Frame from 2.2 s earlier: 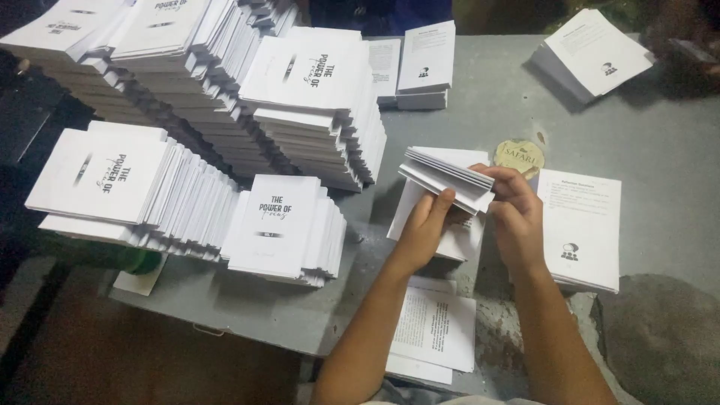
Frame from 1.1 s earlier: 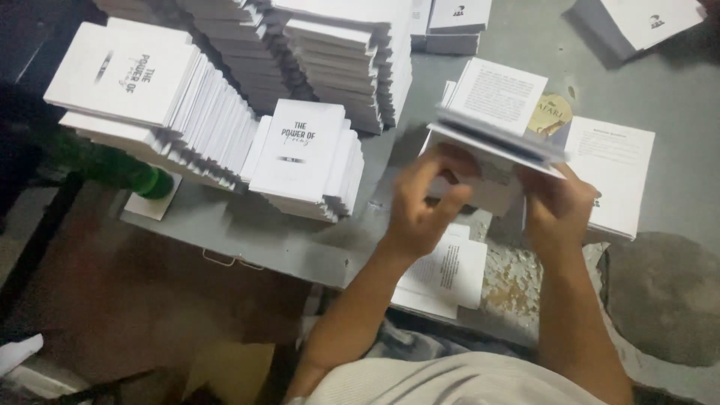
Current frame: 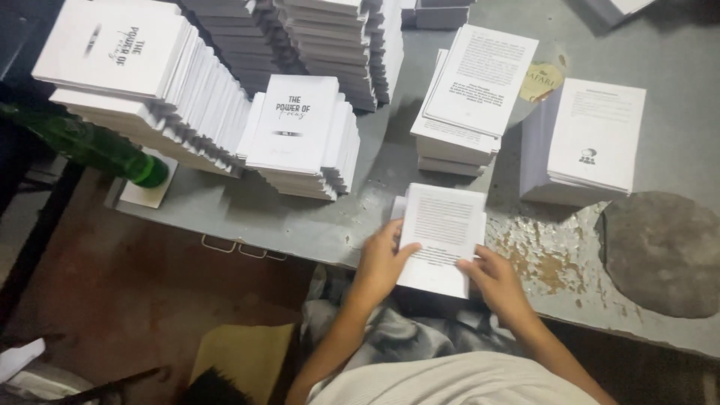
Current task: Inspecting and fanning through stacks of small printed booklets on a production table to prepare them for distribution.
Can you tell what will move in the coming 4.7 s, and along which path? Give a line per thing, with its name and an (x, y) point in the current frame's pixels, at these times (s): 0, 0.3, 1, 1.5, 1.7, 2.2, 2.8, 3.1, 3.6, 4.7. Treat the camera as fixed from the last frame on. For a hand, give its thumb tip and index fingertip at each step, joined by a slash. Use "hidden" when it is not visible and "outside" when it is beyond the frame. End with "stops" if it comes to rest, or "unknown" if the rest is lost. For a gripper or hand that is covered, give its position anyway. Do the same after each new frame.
white booklet section with title page: (480, 81) (480, 81) (480, 81) (466, 102) (466, 104) (471, 101) (463, 105) (461, 122) (491, 135) (591, 314)
left hand: (424, 247)/(410, 222) (409, 237)/(395, 220) (447, 166)/(408, 122) (466, 142)/(418, 102) (469, 145)/(422, 104) (462, 82)/(478, 77) (469, 87)/(468, 88) (462, 118)/(460, 125) (424, 128)/(393, 106) (517, 292)/(547, 276)
right hand: (455, 261)/(461, 241) (442, 256)/(454, 238) (520, 62)/(550, 36) (490, 73)/(493, 53) (489, 76)/(510, 38) (493, 81)/(511, 47) (497, 128)/(490, 104) (503, 152)/(484, 97) (522, 141)/(517, 125) (622, 326)/(633, 292)

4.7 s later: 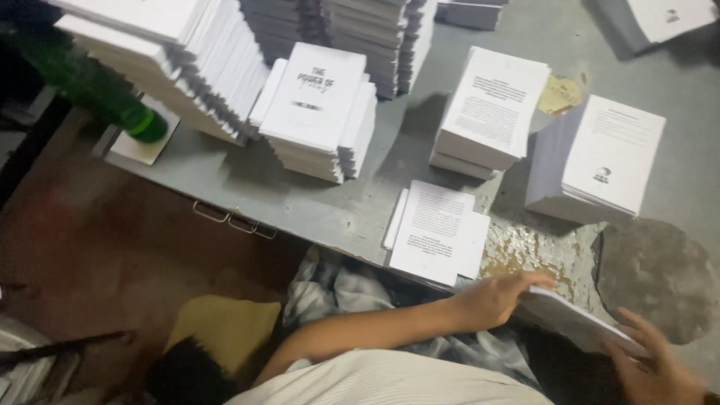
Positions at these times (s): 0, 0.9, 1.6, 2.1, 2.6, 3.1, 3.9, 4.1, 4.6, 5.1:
white booklet section with title page: (583, 326) (444, 236) (437, 223) stops
white booklet section with small illustration: (613, 154) (613, 154) (606, 142) (603, 152) (616, 160) (611, 178) (626, 181) (628, 182) (630, 183) (632, 189)
left hand: (514, 297)/(548, 285) (403, 226)/(396, 205) (667, 160)/(671, 164) (642, 166)/(635, 169) (666, 182)/(632, 161) (580, 182)/(582, 186) (581, 179)/(572, 202) (592, 183)/(583, 201) (598, 181)/(617, 176) (602, 185)/(617, 177)
right hand: (610, 341)/(625, 310) (478, 252)/(493, 234) (613, 166)/(639, 113) (625, 160)/(672, 117) (648, 155)/(666, 163) (650, 166)/(670, 173) (684, 174)/(693, 175) (689, 179)/(692, 175) (695, 177)/(693, 170) (692, 162)/outside

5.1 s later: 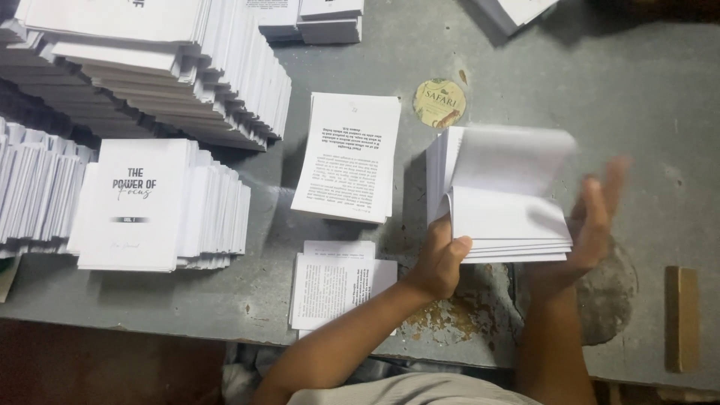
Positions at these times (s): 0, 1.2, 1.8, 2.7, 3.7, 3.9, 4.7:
white booklet section with title page: (336, 290) (338, 302) (313, 326) (349, 312) (503, 342) (501, 330) (127, 205)
white booklet section with small illustration: (510, 225) (404, 305) (377, 313) (355, 321) hidden hidden hidden
left hand: (470, 239)/(486, 223) (315, 341)/(318, 315) (290, 344)/(298, 336) (324, 315)/(314, 319) (441, 331)/(453, 311) (431, 332)/(433, 309) (15, 367)/(8, 345)
right hand: (548, 205)/(590, 182) (432, 304)/(431, 270) (395, 311)/(386, 269) (384, 327)/(372, 319) unknown

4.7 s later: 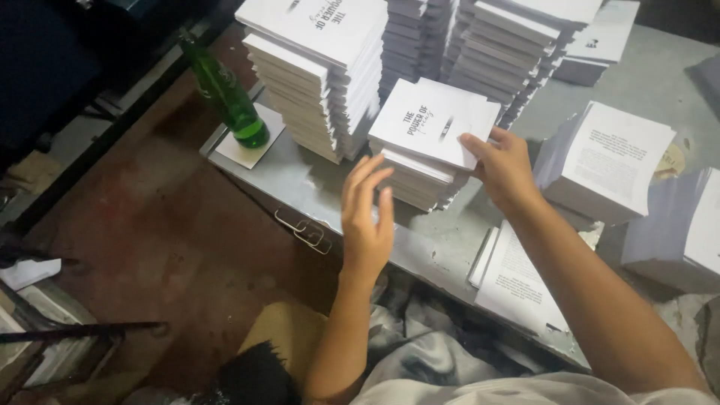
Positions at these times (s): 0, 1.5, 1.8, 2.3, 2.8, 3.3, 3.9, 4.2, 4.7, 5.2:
white booklet section with small illustration: (703, 231) (703, 231) (703, 231) outside (710, 225) outside (713, 252) outside (606, 307) (597, 300)
left hand: (387, 186)/(394, 168) (599, 287)/(607, 295) (648, 286)/(654, 296) outside outside outside outside outside (519, 278)/(489, 247) (528, 283)/(502, 249)
right hand: (458, 133)/(476, 127) outside outside outside outside outside outside outside (661, 311)/(658, 287) (639, 306)/(650, 265)

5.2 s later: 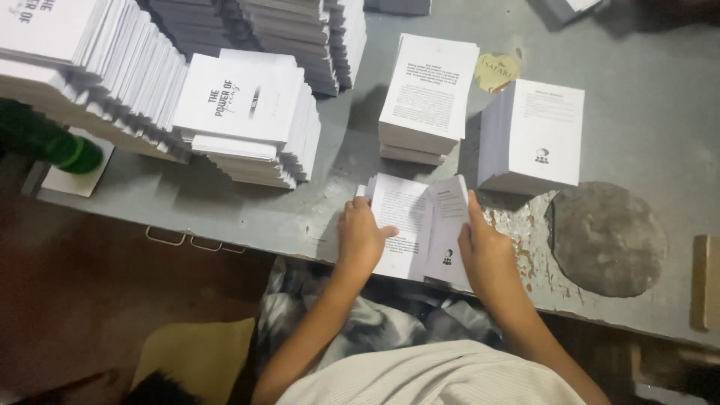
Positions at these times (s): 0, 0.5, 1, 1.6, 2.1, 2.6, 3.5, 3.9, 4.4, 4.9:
white booklet section with title page: (399, 227) (404, 228) (445, 230) (532, 277) (528, 269) (527, 231) (233, 100) (235, 103) (227, 98) (227, 98)
left hand: (394, 233)/(367, 206) (398, 221)/(383, 204) (427, 237)/(440, 230) (480, 263)/(499, 246) (475, 269)/(491, 245) (458, 235)/(466, 223) (199, 184)/(207, 175) (202, 192)/(210, 181) (200, 200)/(215, 193) (320, 183)/(338, 191)
right hand: (467, 230)/(469, 189) (466, 231)/(473, 193) (452, 247)/(456, 218) (551, 284)/(551, 263) (558, 268)/(557, 251) (545, 261)/(576, 242) (251, 84)/(272, 58) (249, 88)/(273, 61) (307, 73)/(310, 47) (551, 119)/(582, 83)

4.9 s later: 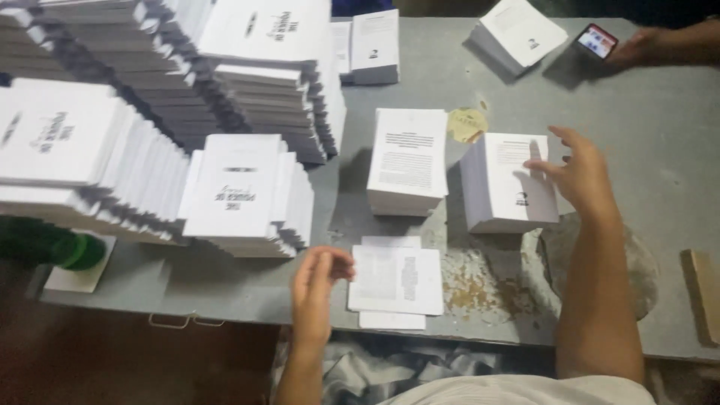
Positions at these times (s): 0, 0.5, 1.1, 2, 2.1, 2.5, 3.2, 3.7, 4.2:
white booklet section with small illustration: (520, 178) (513, 170) (526, 183) (527, 185) (527, 182) (517, 192) (490, 263) (486, 279) (514, 290)
white booklet section with printed text: (396, 280) (396, 280) (396, 280) (396, 280) (396, 280) (396, 280) (396, 279) (392, 276) (383, 270)
left hand: (329, 256)/(346, 260) (524, 171)/(544, 173) (517, 166)/(516, 175) (515, 180)/(522, 166) (514, 183)/(536, 194) (504, 186)/(518, 182) (392, 301)/(396, 274) (392, 301)/(400, 282) (372, 304)/(385, 286)
right hand: (529, 164)/(550, 130) (528, 173)/(539, 135) (542, 185)/(557, 185) (548, 188)/(556, 175) (549, 184)/(561, 158) (541, 184)/(535, 170) (508, 255)/(504, 244) (503, 272)/(503, 253) (538, 285)/(528, 272)

